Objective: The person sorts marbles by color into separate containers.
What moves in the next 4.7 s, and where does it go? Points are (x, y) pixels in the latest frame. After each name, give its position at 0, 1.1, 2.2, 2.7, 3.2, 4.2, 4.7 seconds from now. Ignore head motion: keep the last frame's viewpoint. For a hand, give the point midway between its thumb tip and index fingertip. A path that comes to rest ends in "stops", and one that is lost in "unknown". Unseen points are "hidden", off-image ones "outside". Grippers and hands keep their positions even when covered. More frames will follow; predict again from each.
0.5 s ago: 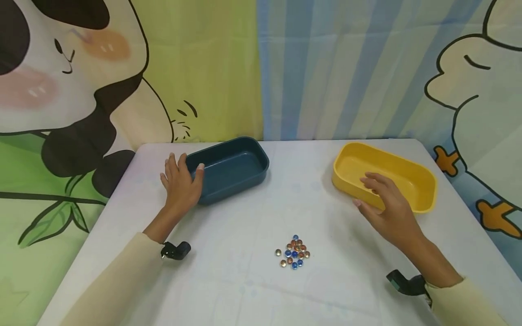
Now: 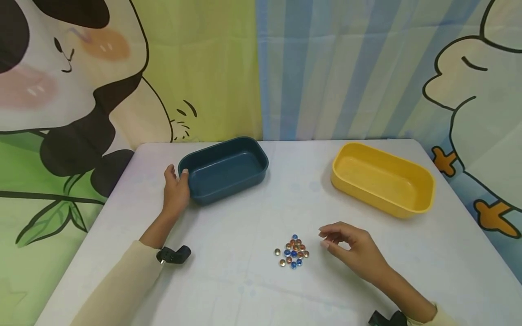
dark teal plastic tub: (223, 169) (224, 171) (230, 178) stops
blue glass marble: (299, 263) (299, 263) (299, 266) (306, 250) (313, 235) (317, 195) (294, 170)
left hand: (173, 165) (177, 172) (181, 175) stops
right hand: (320, 239) (299, 263) (296, 269) (303, 263) (314, 237) (316, 195) (293, 169)

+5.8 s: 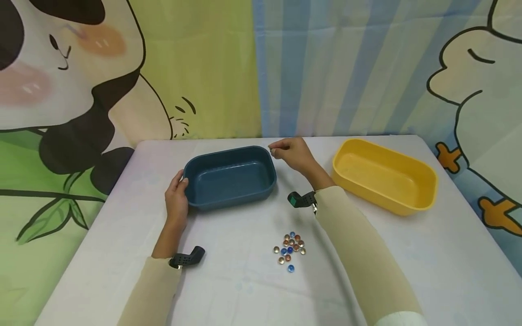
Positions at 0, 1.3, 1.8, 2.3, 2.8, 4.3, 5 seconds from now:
blue glass marble: (271, 151) hidden hidden hidden hidden hidden (237, 176)
right hand: (269, 149) (254, 148) (253, 149) (254, 149) (253, 151) (260, 165) (264, 194)

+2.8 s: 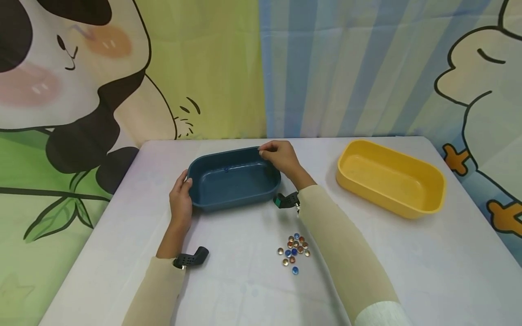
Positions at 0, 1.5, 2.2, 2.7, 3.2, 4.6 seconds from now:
right hand: (258, 152) (265, 166) (269, 194) (273, 223) (284, 239) (289, 274)

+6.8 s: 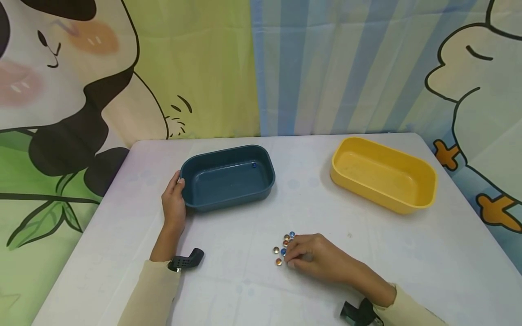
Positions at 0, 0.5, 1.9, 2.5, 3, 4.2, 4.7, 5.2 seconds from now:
blue glass marble: (287, 264) (288, 251) (283, 212) (281, 191) (282, 177) (276, 156) (274, 150) (263, 146)
right hand: (286, 266) (287, 252) (284, 212) (281, 190) (284, 176) (276, 153) (273, 148) (262, 143)

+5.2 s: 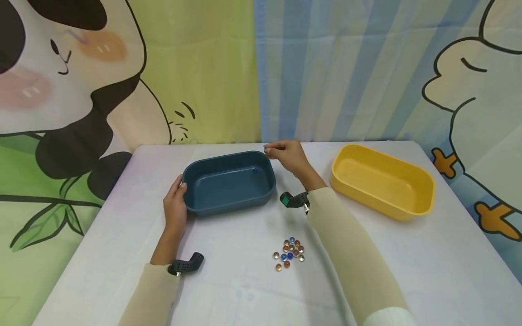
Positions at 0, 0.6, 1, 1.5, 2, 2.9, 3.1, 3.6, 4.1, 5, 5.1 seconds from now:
blue glass marble: (266, 150) hidden hidden hidden (237, 189) stops
right hand: (264, 148) (254, 156) (253, 155) (254, 156) (253, 156) (253, 156) (253, 157) (249, 157) (247, 166) (270, 200) (274, 203)

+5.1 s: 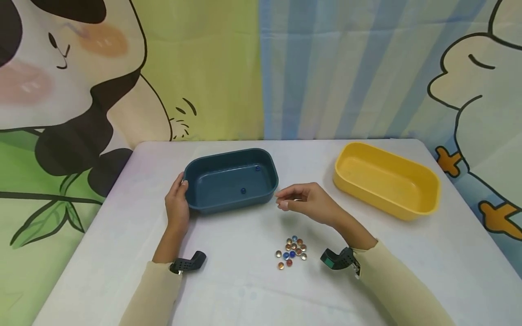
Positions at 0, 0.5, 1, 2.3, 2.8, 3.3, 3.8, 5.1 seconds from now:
dark blue glass marble: (292, 254) (292, 254) (292, 254) (292, 254) (285, 253) (279, 254) (278, 255) (283, 231)
right hand: (277, 202) (285, 228) (288, 245) (295, 255) (285, 255) (277, 255) (275, 255) (282, 232)

